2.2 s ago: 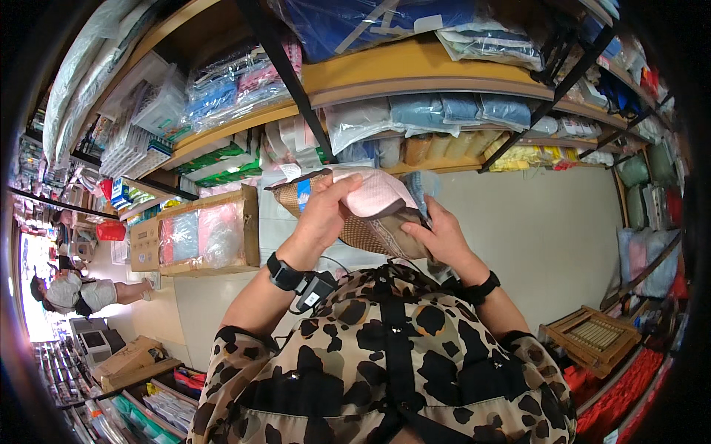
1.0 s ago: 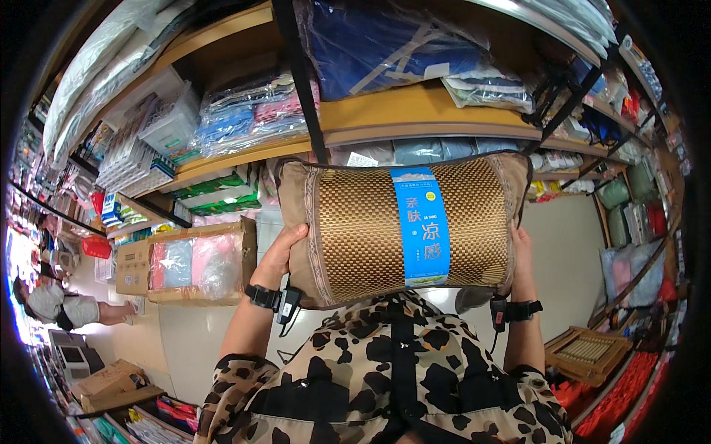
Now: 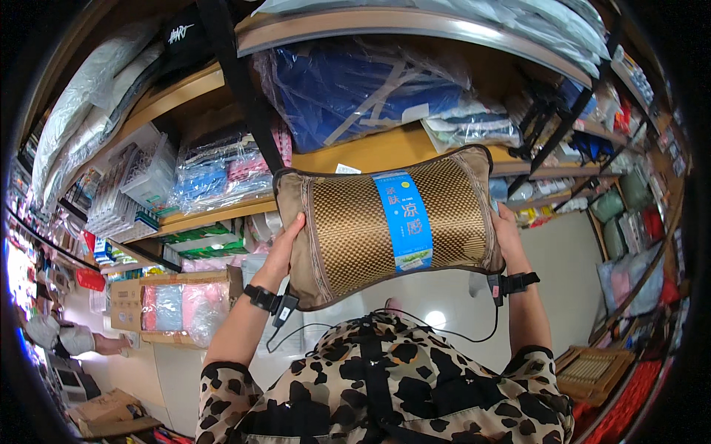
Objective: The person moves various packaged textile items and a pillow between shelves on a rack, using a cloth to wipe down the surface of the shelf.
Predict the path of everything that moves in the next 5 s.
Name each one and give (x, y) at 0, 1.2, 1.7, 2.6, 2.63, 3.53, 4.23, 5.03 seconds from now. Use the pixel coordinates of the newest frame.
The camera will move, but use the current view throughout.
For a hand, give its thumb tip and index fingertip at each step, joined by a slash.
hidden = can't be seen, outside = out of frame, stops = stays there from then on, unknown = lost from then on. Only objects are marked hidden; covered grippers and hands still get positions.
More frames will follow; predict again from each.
brown woven pillow with blue label: (389, 224) (386, 174) (387, 171) (388, 174) (388, 176) (384, 168) (386, 166) (388, 173)
gray and blue cloth: (483, 277) (455, 114) (429, 129) (423, 150) (421, 149) (338, 148) (386, 183) (463, 202)
left hand: (300, 214)/(313, 214) (354, 184)/(325, 158) (354, 182)/(330, 158) (326, 196)/(303, 193) (324, 201)/(306, 202) (314, 200)/(333, 205) (308, 195)/(323, 199) (320, 188)/(313, 183)
right hand: (486, 207)/(480, 204) (410, 152)/(415, 133) (443, 146)/(443, 136) (420, 176)/(422, 153) (420, 174)/(421, 152) (342, 158)/(336, 147) (414, 203)/(400, 186) (454, 181)/(452, 174)

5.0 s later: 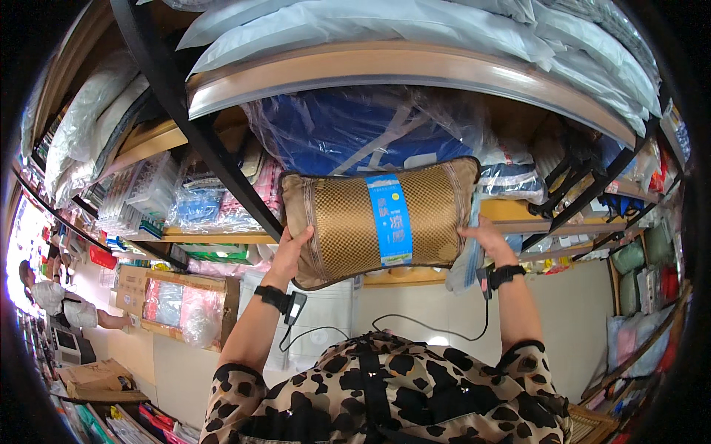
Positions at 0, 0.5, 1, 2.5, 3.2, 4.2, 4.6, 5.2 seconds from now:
brown woven pillow with blue label: (381, 222) (376, 165) (371, 176) stops
gray and blue cloth: (467, 253) (457, 229) (442, 232) (442, 221) (404, 326) (445, 354) (459, 357) (458, 336)
left hand: (310, 228)/(306, 218) (295, 181)/(288, 170) (297, 187)/(279, 176) (328, 213)/(323, 180) (385, 348)/(381, 333) (450, 365)/(448, 345) (464, 357)/(463, 347) (463, 339)/(461, 329)
right hand: (460, 230)/(460, 219) (460, 189)/(464, 180) (440, 197)/(448, 198) (443, 234)/(453, 214) (421, 321)/(412, 308) (462, 342)/(444, 340) (477, 337)/(459, 340) (478, 320)/(465, 320)

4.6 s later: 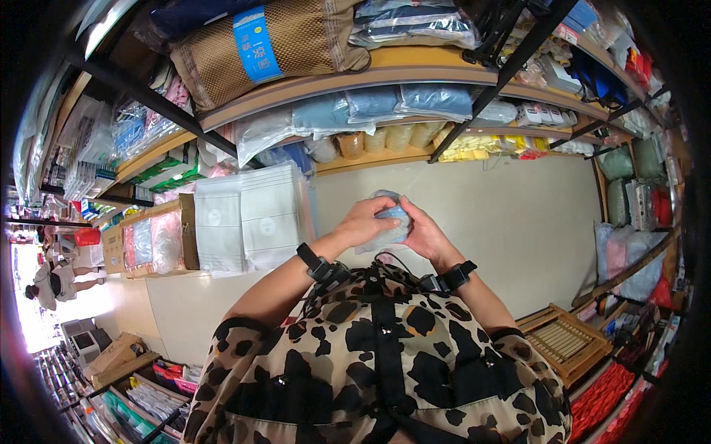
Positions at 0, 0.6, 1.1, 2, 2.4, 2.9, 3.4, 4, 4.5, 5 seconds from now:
gray and blue cloth: (389, 222) (385, 197) (386, 172) (382, 153) (380, 166) (375, 175) (375, 180) (397, 162) (415, 189) (426, 235)
left hand: (395, 223)/(394, 212) (385, 198)/(385, 188) (320, 179)/(321, 178) (304, 202)/(306, 204) (305, 258)/(310, 259) (295, 289)/(298, 289) (262, 282)/(268, 279) (281, 249)/(286, 244) (286, 226)/(292, 222) (271, 242)/(279, 238)
right hand: (405, 196)/(384, 202) (407, 177)/(393, 179) (417, 152)/(403, 151) (403, 120)/(393, 126) (384, 131)/(378, 142) (382, 139)/(372, 148) (393, 144)/(380, 150) (421, 136)/(408, 138) (448, 172)/(432, 167) (458, 220)/(442, 214)

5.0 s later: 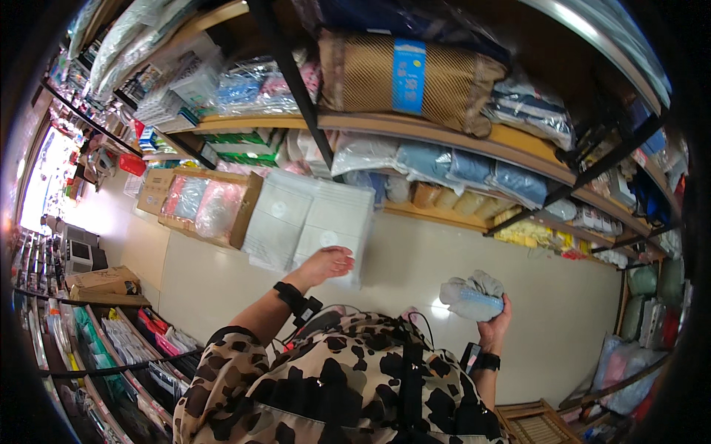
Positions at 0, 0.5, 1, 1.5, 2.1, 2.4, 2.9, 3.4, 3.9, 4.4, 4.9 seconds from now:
gray and blue cloth: (473, 296) (509, 313) (511, 330) (510, 319) (509, 303) (505, 266) (487, 226) (493, 245) (493, 271) (483, 276) (485, 255)
red plastic chair: (289, 380) (289, 380) (289, 380) (289, 380) (289, 380) (289, 380) (289, 380) (289, 380) (289, 380) (359, 333) (375, 317)
left hand: (339, 253)/(346, 252) (399, 264)/(401, 267) (432, 264)/(430, 266) (422, 262)/(422, 263) (418, 235)/(418, 238) (428, 214)/(428, 218) (485, 215)/(484, 223) (488, 220)/(481, 228) (413, 288)/(406, 291) (395, 315)/(390, 316) (413, 312)/(409, 313)
right hand: (505, 291)/(493, 282) (536, 316)/(527, 307) (536, 333)/(529, 322) unknown

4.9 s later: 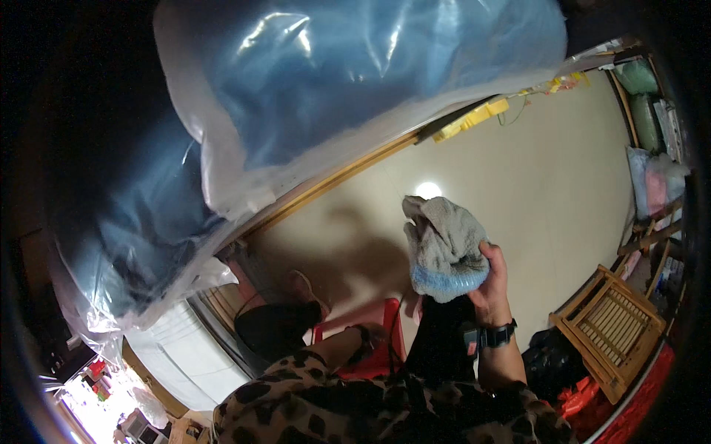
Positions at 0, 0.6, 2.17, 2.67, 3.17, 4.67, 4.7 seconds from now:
gray and blue cloth: (447, 249) (435, 242) (447, 305) (364, 353) (310, 342) hidden hidden
red plastic chair: (361, 344) (378, 311) (368, 384) (368, 384) (368, 384) hidden hidden
blue textile in clear bag with small sticker: (355, 78) (355, 78) (355, 78) (355, 78) (355, 78) (298, 209) (300, 221)
left hand: (396, 324)/(392, 323) (393, 292)/(391, 290) unknown
right hand: (481, 233)/(456, 227) (482, 234)/(450, 218) (489, 300)/(463, 284) (408, 370)/(376, 330) (312, 331)/(290, 291) (482, 200)/(419, 185) (473, 207)/(411, 191)

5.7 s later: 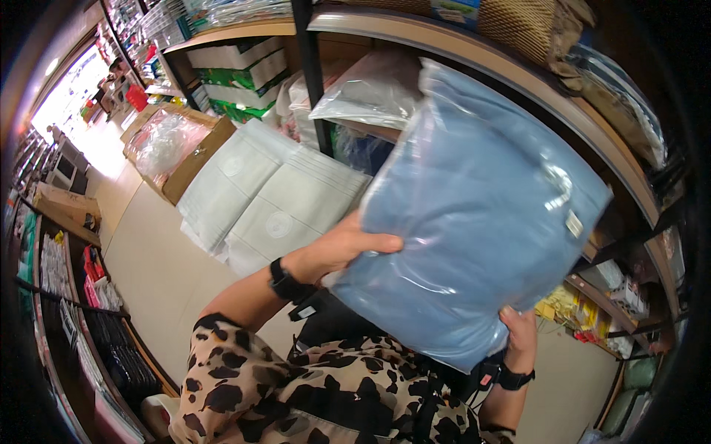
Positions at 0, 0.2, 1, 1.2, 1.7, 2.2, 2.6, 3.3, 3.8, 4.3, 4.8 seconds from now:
gray and blue cloth: hidden hidden (378, 232) (434, 232) (545, 251) (541, 243) (516, 230) (536, 239) (531, 238) (528, 272) (523, 260)
blue textile in clear bag with small sticker: (472, 222) (331, 189) (269, 218) (264, 216) (268, 187) stops
blue textile in clear bag: (540, 154) (540, 154) (540, 154) (540, 154) (540, 154) (545, 165) (522, 142) (521, 150) (512, 144) (510, 155) (515, 151)
teal-blue textile in clear bag: (466, 123) (466, 123) (466, 123) (466, 123) (466, 123) (466, 123) (466, 123) (466, 123) (466, 123) (470, 192) (486, 187)
left hand: (399, 246)/(408, 210) (267, 227)/(272, 206) (234, 242)/(225, 236) (227, 239)/(215, 228) (398, 171)/(398, 146) (504, 153)/(492, 154) (457, 104)/(447, 104) (477, 136)/(452, 111) (474, 136)/(440, 109) (465, 158)/(442, 128) (500, 158)/(483, 114)
right hand: (500, 308)/(504, 279) (392, 238)/(385, 224) (387, 209)/(384, 194) (456, 211)/(449, 199) (573, 232)/(568, 228) (560, 218)/(563, 215) (526, 205)/(527, 184) (558, 213)/(552, 204) (554, 205)/(544, 197) (555, 237)/(545, 229) (553, 236)/(540, 229)

